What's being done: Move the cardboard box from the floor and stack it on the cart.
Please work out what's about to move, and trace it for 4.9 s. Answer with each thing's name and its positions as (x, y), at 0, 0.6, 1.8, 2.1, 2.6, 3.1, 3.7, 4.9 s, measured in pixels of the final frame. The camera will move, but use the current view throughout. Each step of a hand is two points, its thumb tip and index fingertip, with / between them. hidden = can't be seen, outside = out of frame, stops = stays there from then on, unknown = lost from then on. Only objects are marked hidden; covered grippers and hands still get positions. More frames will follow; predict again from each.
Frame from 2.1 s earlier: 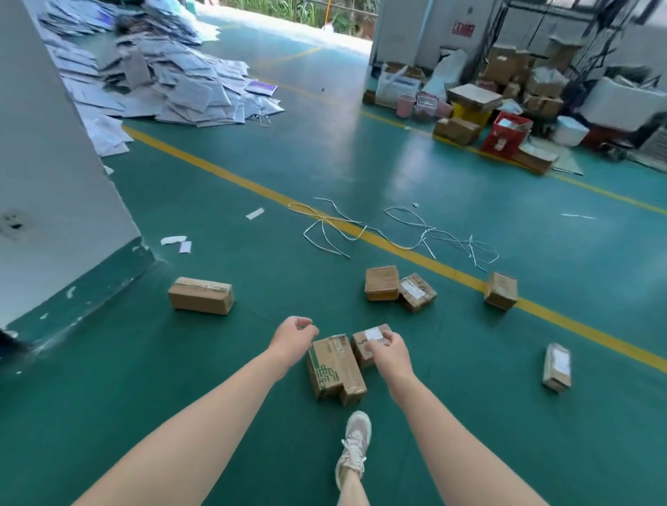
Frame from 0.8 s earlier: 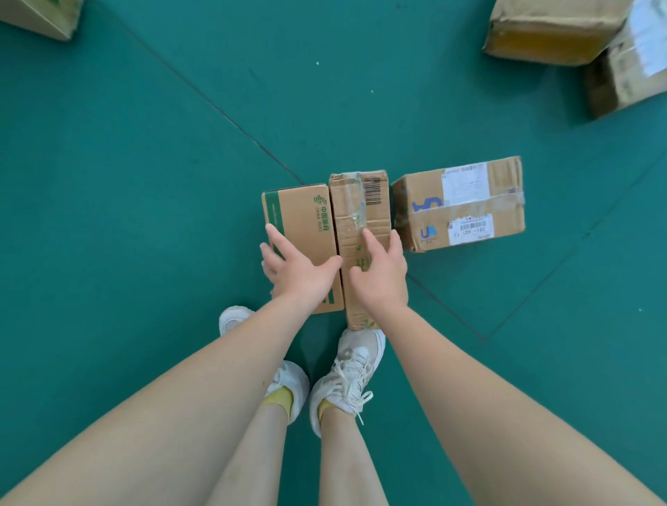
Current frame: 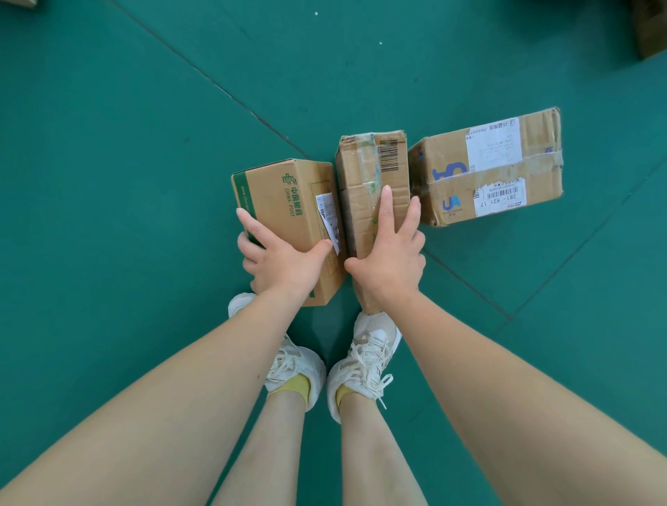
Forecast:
cardboard box with green print: (290, 227) (154, 196) hidden hidden hidden hidden hidden hidden
narrow taped box with red lettering: (373, 217) (369, 175) hidden hidden hidden hidden hidden hidden
left hand: (327, 239)/(237, 210) (179, 192)/outside unknown
right hand: (351, 260)/(390, 188) (271, 235)/(408, 38) unknown

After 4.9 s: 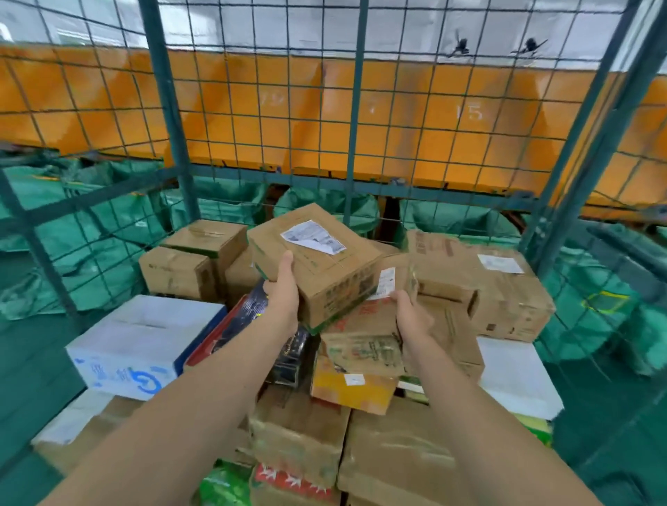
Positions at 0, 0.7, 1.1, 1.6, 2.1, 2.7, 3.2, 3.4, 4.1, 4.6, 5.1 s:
cardboard box with green print: (315, 263) (358, 256) (475, 287) (548, 343) (514, 360) (503, 353) (503, 353) (503, 353) hidden hidden hidden
left hand: (287, 252)/(273, 279) (335, 238)/(335, 255) (442, 264)/(446, 283) (524, 323)/(502, 327) (496, 359)/(499, 353) (502, 360)/(511, 355) outside outside unknown
right hand: (392, 291)/(403, 300) (425, 267)/(405, 283) (514, 303)/(522, 322) (575, 345)/(573, 378) (541, 370)/(533, 382) (559, 410)/(554, 400) outside outside unknown

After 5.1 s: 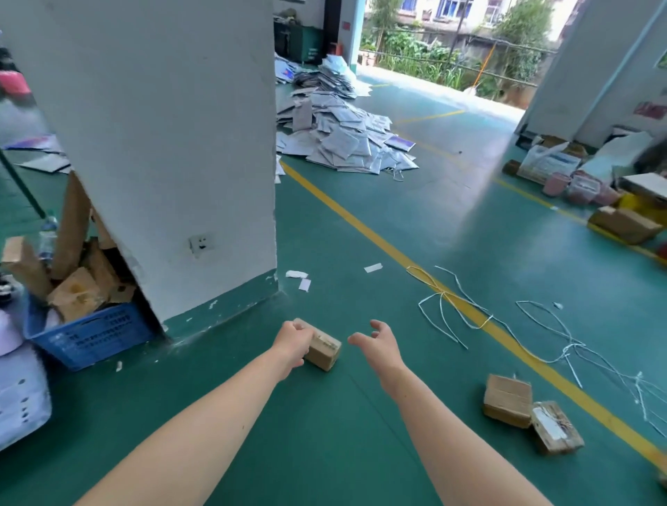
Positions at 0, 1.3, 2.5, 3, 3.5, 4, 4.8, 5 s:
long plain box with green-marked tape: (318, 345) (318, 345) (367, 313) (418, 321) (481, 374) (519, 403) (490, 433) (490, 434)
left hand: (311, 331)/(305, 327) (307, 320)/(301, 326) (353, 298)/(361, 304) (414, 304)/(409, 309) (483, 354)/(472, 364) (532, 400)/(509, 384) (483, 439)/(487, 414) (481, 441)/(486, 416)
right hand: (348, 337)/(370, 320) (323, 311)/(326, 306) (358, 310)/(382, 308) (423, 305)/(433, 325) (490, 369)/(490, 375) (523, 425)/(525, 432) (468, 450)/(502, 489) (470, 452)/(503, 489)

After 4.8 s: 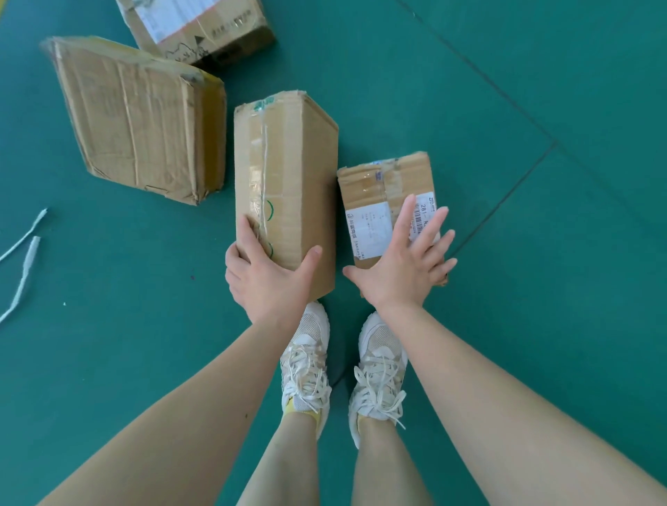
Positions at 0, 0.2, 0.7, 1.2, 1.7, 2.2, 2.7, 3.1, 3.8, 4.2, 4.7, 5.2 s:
long plain box with green-marked tape: (285, 196) (286, 195) (345, 163) hidden hidden hidden hidden hidden hidden hidden hidden hidden
box with blue logo and two white labels: (390, 214) (392, 214) (645, 225) hidden hidden hidden hidden hidden hidden hidden hidden hidden
left hand: (316, 245)/(241, 217) (320, 247)/(245, 219) (425, 281)/(232, 152) unknown
right hand: (344, 268)/(415, 200) (350, 267)/(415, 199) (579, 263)/outside unknown

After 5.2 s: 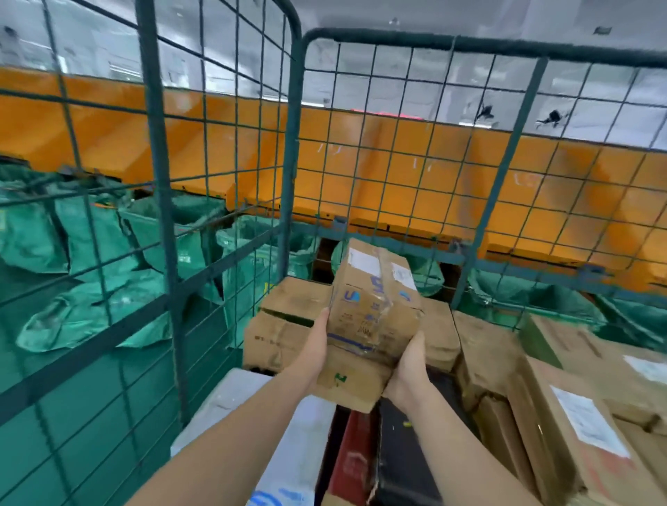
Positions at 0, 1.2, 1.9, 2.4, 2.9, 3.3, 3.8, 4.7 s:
long plain box with green-marked tape: (352, 376) (343, 349) (345, 350) (345, 350) (345, 350) (345, 350) hidden hidden
box with blue logo and two white labels: (375, 300) (360, 285) (360, 290) (361, 291) (364, 292) (364, 292) hidden hidden
left hand: (325, 313)/(348, 322) (323, 281)/(330, 290) (347, 280)/(329, 293) (344, 303)/(330, 307) (310, 361)/(313, 365) outside unknown
right hand: (416, 326)/(377, 323) (389, 293)/(368, 296) (387, 290)/(366, 306) (377, 323)/(373, 327) (361, 359)/(363, 361) outside unknown

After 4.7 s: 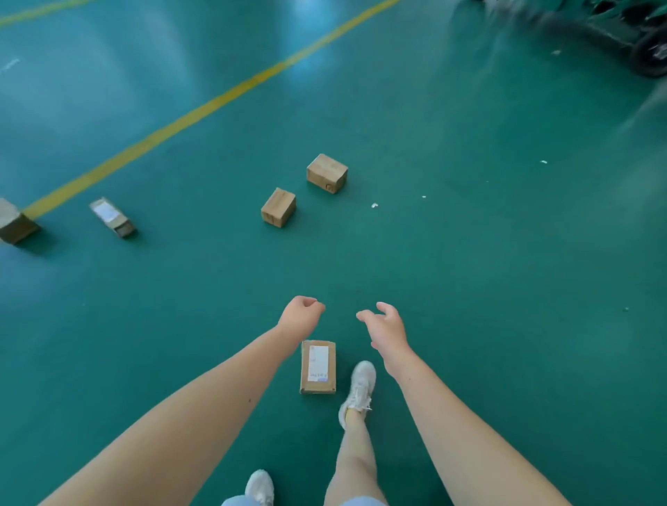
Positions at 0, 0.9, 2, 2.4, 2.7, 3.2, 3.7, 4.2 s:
small flat box with white shipping label: (318, 366) (318, 366) (354, 277) (362, 220) (353, 183) (352, 139) (335, 136) (326, 149)
left hand: (319, 309)/(322, 310) (312, 331)/(305, 333) (353, 265)/(340, 272) (356, 212)/(353, 213) (348, 175)/(341, 178) (345, 128)/(342, 138) (328, 126)/(325, 136) (317, 143)/(320, 150)
right hand: (359, 314)/(375, 303) (334, 335)/(345, 333) (362, 272)/(366, 272) (370, 218)/(370, 214) (362, 179)/(361, 176) (362, 132)/(358, 130) (343, 127)/(339, 129) (332, 137)/(330, 143)

